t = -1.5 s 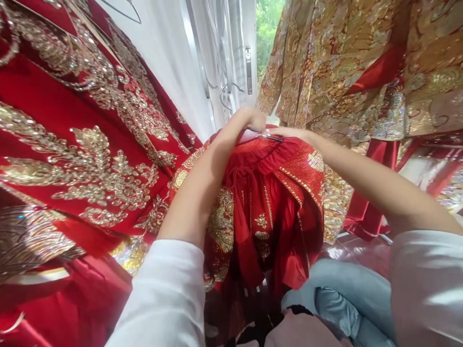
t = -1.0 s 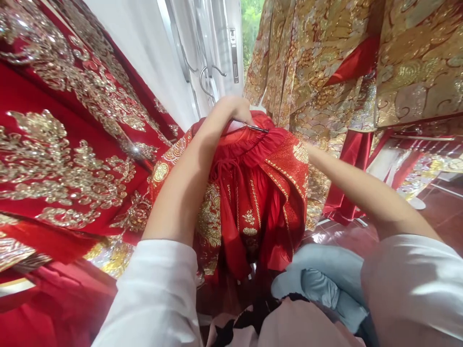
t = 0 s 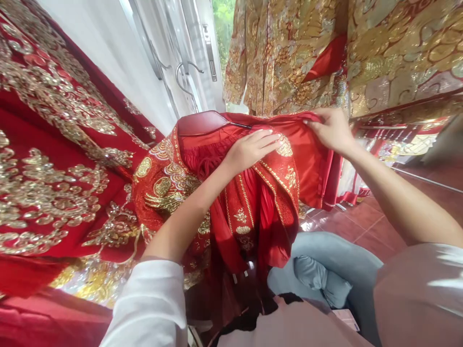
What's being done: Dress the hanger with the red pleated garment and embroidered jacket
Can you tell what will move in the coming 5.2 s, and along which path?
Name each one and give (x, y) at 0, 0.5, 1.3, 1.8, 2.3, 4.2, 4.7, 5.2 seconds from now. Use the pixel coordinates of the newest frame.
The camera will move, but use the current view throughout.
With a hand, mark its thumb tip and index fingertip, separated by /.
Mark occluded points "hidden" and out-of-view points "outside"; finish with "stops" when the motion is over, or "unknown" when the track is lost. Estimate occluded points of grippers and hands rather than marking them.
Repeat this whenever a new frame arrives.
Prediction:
red jacket with gold embroidery: (184, 188) (210, 183) (214, 186) (224, 185) (238, 180) (218, 184) stops
red pleated skirt: (250, 198) (228, 224) (233, 230) stops
left hand: (267, 149)/(282, 145) (240, 177)/(238, 176) (173, 116)/(163, 136) (176, 156)/(178, 156) (185, 156)/(189, 154) (143, 151)/(157, 167) (163, 130)/(159, 140) (159, 132)/(157, 151)
right hand: (308, 121)/(302, 125) (252, 199)/(249, 193) (234, 109)/(242, 124) (269, 140)/(277, 150) (276, 122)/(296, 129) (265, 122)/(271, 132) (250, 122)/(255, 133) (258, 125)/(254, 134)

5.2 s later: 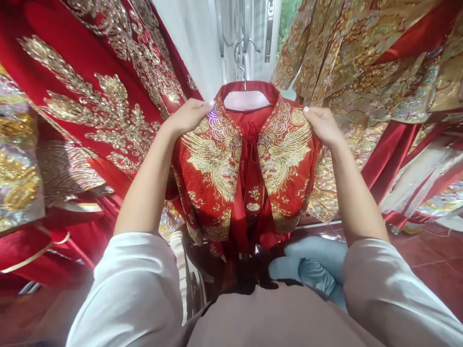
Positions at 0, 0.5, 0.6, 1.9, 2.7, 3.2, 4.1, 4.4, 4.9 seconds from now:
red jacket with gold embroidery: (246, 159) (249, 153) (250, 156) (251, 148) (252, 151) stops
left hand: (212, 103)/(207, 120) (224, 195)/(221, 181) (216, 200)/(215, 188) (225, 221)/(225, 222) (246, 229)/(242, 229) (251, 228)/(248, 226) (251, 227)/(245, 222) (252, 228)/(246, 223) (252, 228)/(248, 228)
right hand: (303, 109)/(296, 119) (281, 188)/(286, 174) (289, 190)/(288, 182) (275, 228)/(276, 225) (257, 229)/(260, 226) (254, 229)/(255, 225) (252, 229)/(256, 225) (252, 226)/(256, 225) (258, 234)/(259, 242)

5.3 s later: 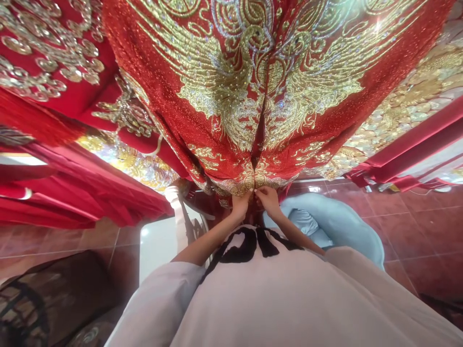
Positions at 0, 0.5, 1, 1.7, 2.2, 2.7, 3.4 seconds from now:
red jacket with gold embroidery: (262, 89) (262, 89) (264, 91) (264, 84) (265, 77) (261, 97) (257, 105)
left hand: (252, 189)/(248, 186) (252, 190)/(247, 186) (252, 191)/(247, 188) (254, 188)/(251, 186) (253, 185)/(249, 182) (252, 185)/(249, 193) (214, 127)/(213, 120)
right hand: (252, 190)/(255, 194) (252, 190)/(254, 197) (253, 192)/(256, 197) (257, 165)/(259, 167) outside (279, 84)/(282, 93) (298, 184)/(299, 185)

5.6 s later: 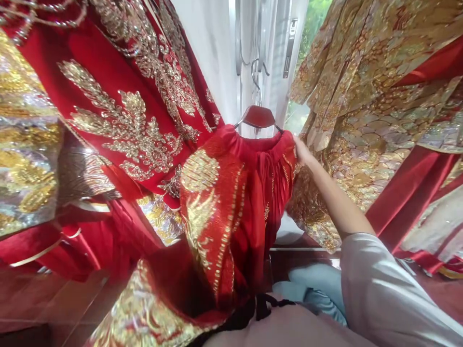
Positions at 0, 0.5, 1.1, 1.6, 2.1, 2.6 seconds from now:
red pleated skirt: (242, 202) (251, 199) (257, 190) (260, 197) stops
right hand: (294, 133)/(286, 143) (308, 151)/(308, 155) (243, 177)/(246, 180) (250, 265)/(254, 269) (258, 197)/(251, 196) (252, 194)/(252, 198)

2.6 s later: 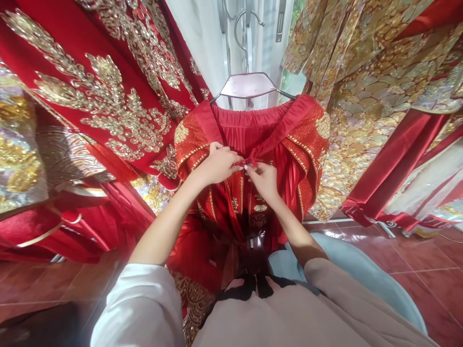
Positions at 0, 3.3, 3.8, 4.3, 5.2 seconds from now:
red pleated skirt: (252, 173) (251, 198) (244, 181) (249, 179) (261, 173)
pink hanger with metal hook: (248, 85) (257, 83) (251, 81) (249, 84) (247, 89)
left hand: (239, 165)/(238, 171) (183, 143)/(181, 150) unknown
right hand: (247, 168)/(247, 173) (344, 99)/(343, 114) (329, 111)/(332, 122) unknown

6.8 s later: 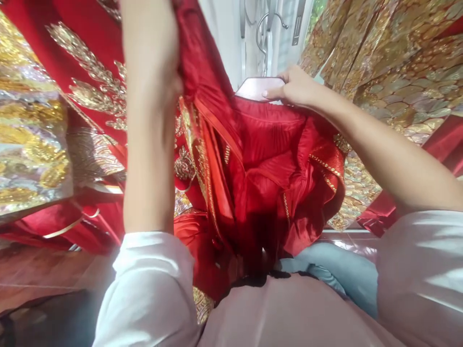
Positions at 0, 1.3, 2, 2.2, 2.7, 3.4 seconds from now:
red pleated skirt: (260, 173) (265, 174) (279, 171) (283, 176) (265, 177) (260, 170)
left hand: outside/(166, 3) (204, 128)/(204, 133) (292, 81)/(290, 94) (291, 79)/(291, 92) (267, 144)/(266, 140) (231, 192)/(231, 189)
right hand: (263, 100)/(272, 98) (281, 90)/(292, 92) (350, 26)/(334, 48) (304, 74)/(296, 83) (303, 135)/(296, 121) (278, 176)/(278, 180)

